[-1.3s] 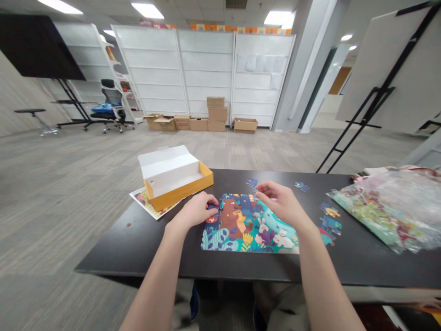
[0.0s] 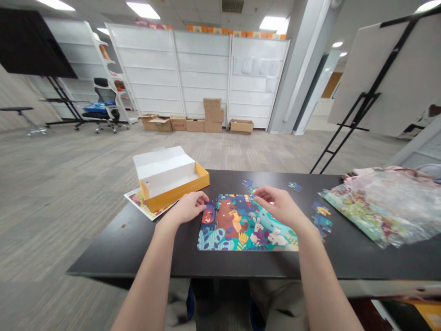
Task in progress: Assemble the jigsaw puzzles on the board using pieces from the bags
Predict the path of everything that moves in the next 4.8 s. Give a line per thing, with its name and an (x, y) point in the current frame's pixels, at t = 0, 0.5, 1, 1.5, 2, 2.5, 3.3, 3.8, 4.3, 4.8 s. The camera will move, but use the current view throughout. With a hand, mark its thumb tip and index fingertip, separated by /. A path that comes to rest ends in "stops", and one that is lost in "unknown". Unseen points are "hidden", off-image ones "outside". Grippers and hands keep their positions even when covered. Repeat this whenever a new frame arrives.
dark purple puzzle piece: (209, 208) (209, 209) (209, 209) (209, 209) (210, 209) (209, 208) (209, 209) (209, 209) (208, 208) (211, 197)
left hand: (205, 207)/(208, 204) (208, 213)/(208, 205) (208, 213)/(209, 206) (202, 208)/(207, 205) (201, 209)/(206, 205) (203, 210)/(206, 204) (205, 227)/(205, 204) (204, 232)/(206, 205) (205, 218)/(204, 205) (204, 200)/(209, 192)
right hand: (256, 198)/(255, 198) (256, 201)/(255, 202) (249, 208)/(248, 210) (244, 208)/(242, 208) (227, 214)/(224, 215) (219, 228)/(213, 224) (225, 231)/(220, 225) (217, 240)/(215, 235) stops

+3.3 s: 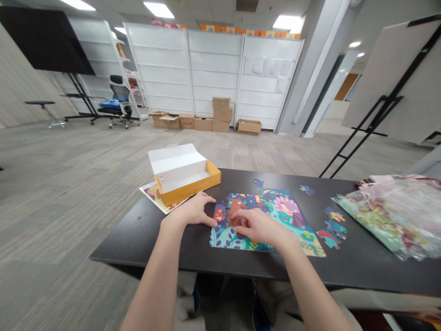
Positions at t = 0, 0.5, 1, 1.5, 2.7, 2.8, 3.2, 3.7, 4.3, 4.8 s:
dark purple puzzle piece: (220, 207) (220, 207) (220, 205) (222, 195) stops
left hand: (217, 225)/(216, 202) (215, 229)/(217, 202) (217, 215)/(216, 203) (215, 197)/(219, 190) (222, 200)/(227, 196) (221, 201)/(225, 194) (212, 228)/(214, 212) (222, 220)/(218, 214) stops
right hand: (237, 230)/(231, 223) (229, 238)/(226, 233) (229, 237)/(227, 233) (230, 237)/(228, 232) (230, 238)/(228, 232) (230, 237)/(228, 232) (229, 237)/(228, 232) (231, 236)/(228, 240) (235, 235)/(221, 237) (235, 235)/(221, 237)

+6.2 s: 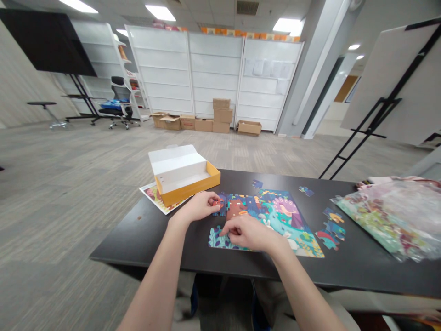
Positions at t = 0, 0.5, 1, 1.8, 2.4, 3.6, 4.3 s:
red and teal puzzle piece: (327, 240) (327, 240) (327, 240) (327, 240) (326, 237) (301, 220) (233, 215)
left hand: (221, 207)/(220, 203) (220, 210)/(220, 203) (221, 209)/(222, 204) (223, 209)/(220, 204) (225, 206)/(220, 205) (237, 201)/(236, 202) (230, 216)/(231, 208)
right hand: (234, 236)/(222, 238) (234, 237)/(221, 238) (232, 237)/(221, 238) (261, 220)/(252, 216) (327, 243)/(332, 236) (306, 219)/(306, 214) (247, 209)/(245, 202)

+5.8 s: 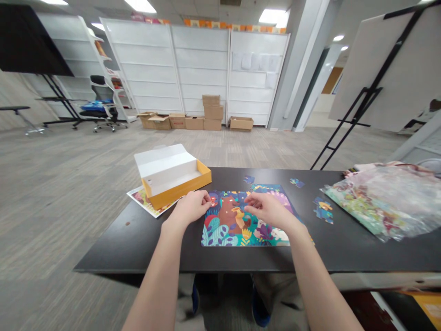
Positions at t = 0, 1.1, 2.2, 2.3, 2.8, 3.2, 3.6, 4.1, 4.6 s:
dark blue corner puzzle piece: (249, 179) (244, 176) (231, 189) (230, 186) (216, 186) stops
left hand: (210, 204)/(209, 205) (208, 201)/(211, 201) (227, 191)/(228, 184) (223, 188)/(223, 182) (210, 187)/(213, 185) (214, 188)/(214, 189) (212, 196)/(218, 192) stops
right hand: (246, 209)/(244, 206) (245, 178)/(243, 172) (238, 188)/(237, 186) (237, 189)/(237, 187) (238, 195)/(236, 194) (238, 199)/(235, 197) (244, 198)/(242, 198) stops

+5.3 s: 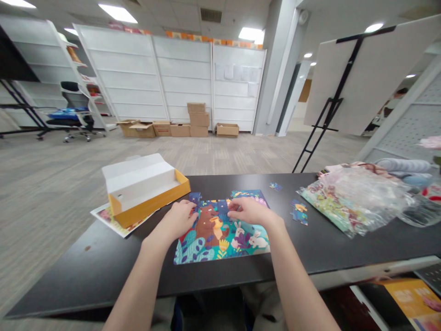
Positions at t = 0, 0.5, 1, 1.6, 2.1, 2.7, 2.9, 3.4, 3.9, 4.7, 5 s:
puzzle piece with yellow figure: (300, 208) (297, 203) (296, 200) (266, 192) (220, 196) stops
left hand: (195, 212)/(196, 208) (196, 212)/(196, 208) (198, 214)/(198, 209) (198, 211)/(198, 206) (210, 212)/(209, 208) (219, 213)/(215, 203) (220, 213)/(219, 201) (222, 212)/(220, 201) (223, 212)/(221, 202) (219, 211)/(217, 203) (218, 211)/(217, 203)
right hand: (229, 215)/(228, 214) (281, 197)/(285, 196) (289, 201)/(291, 199) (264, 191)/(264, 189) (226, 190)/(226, 189) (225, 192)/(224, 189) (225, 192)/(224, 190) (223, 196)/(220, 192) (221, 198)/(220, 201) (307, 221)/(302, 211) (308, 225)/(302, 217)

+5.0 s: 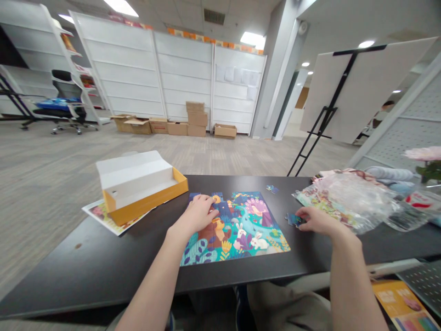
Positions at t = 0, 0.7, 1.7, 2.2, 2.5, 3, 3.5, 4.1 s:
blue and green puzzle piece: (295, 220) (238, 189) (226, 194) (226, 198) (226, 198) (226, 198) (226, 198) hidden
navy puzzle piece with small flower: (272, 188) (272, 188) (272, 188) (272, 188) (272, 188) (271, 188) (247, 189) (205, 191)
left hand: (216, 211)/(215, 204) (213, 213)/(212, 208) (208, 213)/(208, 207) (209, 212)/(208, 206) (205, 211)/(205, 204) (189, 210)/(189, 204) (190, 209)/(190, 203) (195, 209)/(196, 203)
right hand: (302, 228)/(297, 220) (244, 188)/(243, 186) (233, 192)/(228, 191) (228, 198)/(225, 198) (245, 186)/(243, 187) (274, 192)/(278, 189) unknown

